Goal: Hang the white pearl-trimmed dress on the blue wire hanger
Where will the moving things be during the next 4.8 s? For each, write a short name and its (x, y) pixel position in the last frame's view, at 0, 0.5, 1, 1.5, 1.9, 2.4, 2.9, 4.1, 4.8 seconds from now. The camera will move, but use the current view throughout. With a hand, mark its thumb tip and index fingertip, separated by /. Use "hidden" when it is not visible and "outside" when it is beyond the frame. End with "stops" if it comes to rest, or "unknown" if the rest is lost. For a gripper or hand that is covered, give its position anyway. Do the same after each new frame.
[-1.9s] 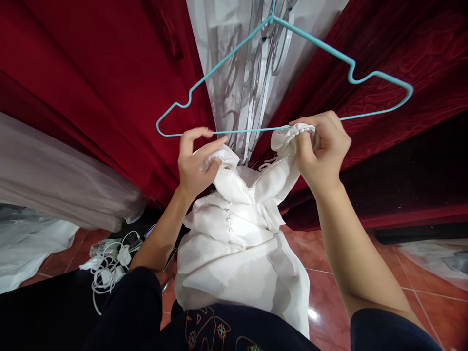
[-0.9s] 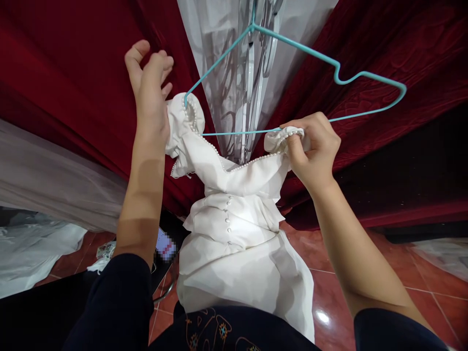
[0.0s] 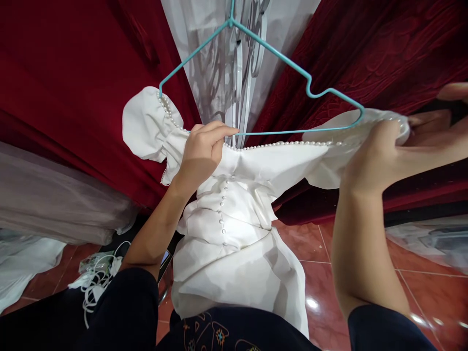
white pearl-trimmed dress: (234, 216) (232, 216) (232, 218) (230, 220) (233, 218) (233, 219) (233, 225) (231, 223) (231, 231)
blue wire hanger: (237, 82) (236, 82) (237, 83) (240, 81) (242, 81) (240, 81) (237, 86) (233, 82) (248, 82)
left hand: (219, 138)/(241, 139) (219, 139)/(242, 138) (219, 139)/(243, 137) (222, 142)/(246, 134) (198, 125)/(197, 96) (148, 99)/(152, 101) (172, 159)/(170, 162) (194, 142)/(213, 138) (211, 143)/(229, 136)

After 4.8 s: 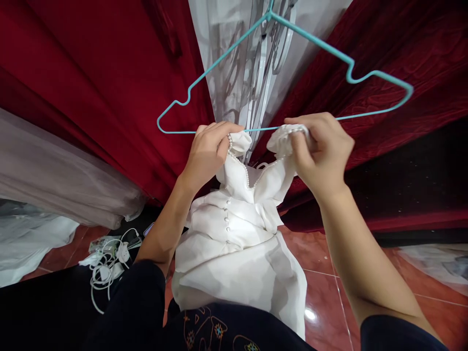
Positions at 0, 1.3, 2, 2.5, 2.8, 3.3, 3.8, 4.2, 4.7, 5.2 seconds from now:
white pearl-trimmed dress: (237, 228) (237, 222) (238, 216) (240, 216) (239, 216) (236, 215) (238, 217) (239, 219) (238, 225) (239, 221)
blue wire hanger: (271, 76) (268, 75) (267, 73) (259, 76) (261, 76) (265, 74) (264, 73) (257, 73) (259, 76) (254, 75)
left hand: (224, 139)/(244, 133) (184, 61)/(189, 53) (241, 132)/(264, 130) (247, 136)/(267, 137) (259, 143)/(269, 135) (253, 138)/(268, 136) (182, 103)/(190, 92) (154, 127)/(159, 123) (221, 133)/(236, 128) (208, 135)/(229, 129)
right hand: (297, 133)/(285, 127) (291, 133)/(281, 134) (373, 145)/(383, 131) (435, 58)/(437, 30) unknown

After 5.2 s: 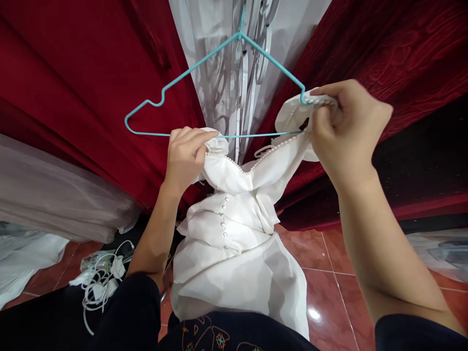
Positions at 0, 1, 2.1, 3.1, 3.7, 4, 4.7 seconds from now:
blue wire hanger: (238, 88) (252, 88) (251, 87) stops
left hand: (200, 144)/(219, 138) (199, 157)/(197, 153) (240, 128)/(248, 131) (232, 144)/(250, 145) (234, 145)/(248, 147) (193, 126)/(193, 111) unknown
right hand: (321, 112)/(309, 96) (277, 138)/(268, 138) (278, 141)/(268, 138) (322, 57)/(323, 54) (253, 149)/(248, 142) (255, 151)/(248, 141) (262, 140)/(255, 138)

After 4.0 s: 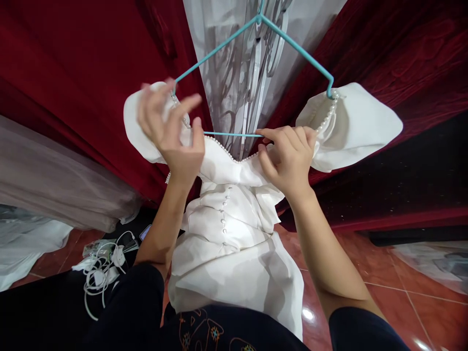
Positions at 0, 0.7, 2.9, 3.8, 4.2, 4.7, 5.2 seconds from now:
white pearl-trimmed dress: (234, 216) (238, 221) (235, 220) (232, 230) (233, 225) (234, 223) (235, 216)
right hand: (261, 147)/(255, 136) (270, 136)/(262, 134) outside/(417, 115) (289, 123)/(280, 133) (293, 124)/(282, 134) (296, 127)/(284, 135) outside/(433, 110)

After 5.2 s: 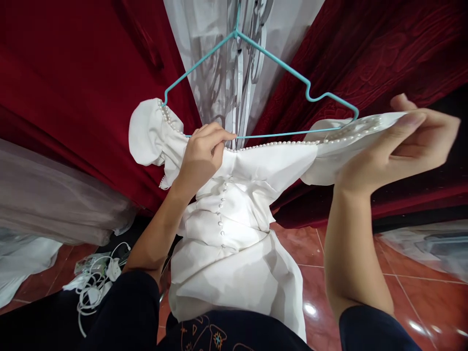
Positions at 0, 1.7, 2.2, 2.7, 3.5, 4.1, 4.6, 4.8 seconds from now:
white pearl-trimmed dress: (231, 218) (231, 219) (230, 220) (231, 220) (232, 230) (231, 222) (230, 232) (231, 231)
blue wire hanger: (238, 88) (240, 89) (242, 89) (241, 86) (239, 87) (236, 86) (249, 85) (242, 85)
left hand: (219, 142)/(238, 144) (227, 144)/(243, 149) (226, 145)/(245, 145) (178, 119)/(159, 94) (194, 154)/(209, 153) (194, 140)/(205, 140) (202, 141)/(216, 140) (203, 141)/(216, 138)

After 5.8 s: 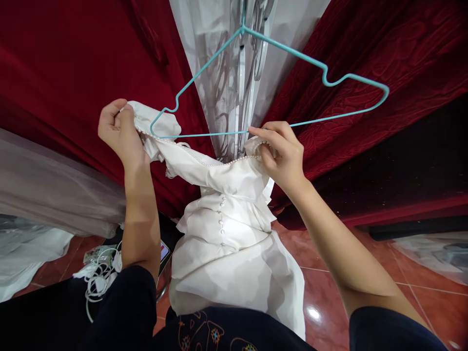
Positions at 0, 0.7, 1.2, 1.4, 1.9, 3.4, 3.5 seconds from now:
left hand: (129, 111)/(126, 103) (172, 67)/(179, 64) (175, 123)/(176, 109) (171, 122)/(170, 113) (174, 98)/(168, 104) (226, 147)/(248, 141) (227, 146)/(245, 137)
right hand: (265, 146)/(248, 131) (265, 147)/(249, 132) (265, 149)/(249, 133) (264, 150)/(249, 133) (264, 148)/(247, 133) (333, 52)/(323, 54) (323, 55)/(316, 50)

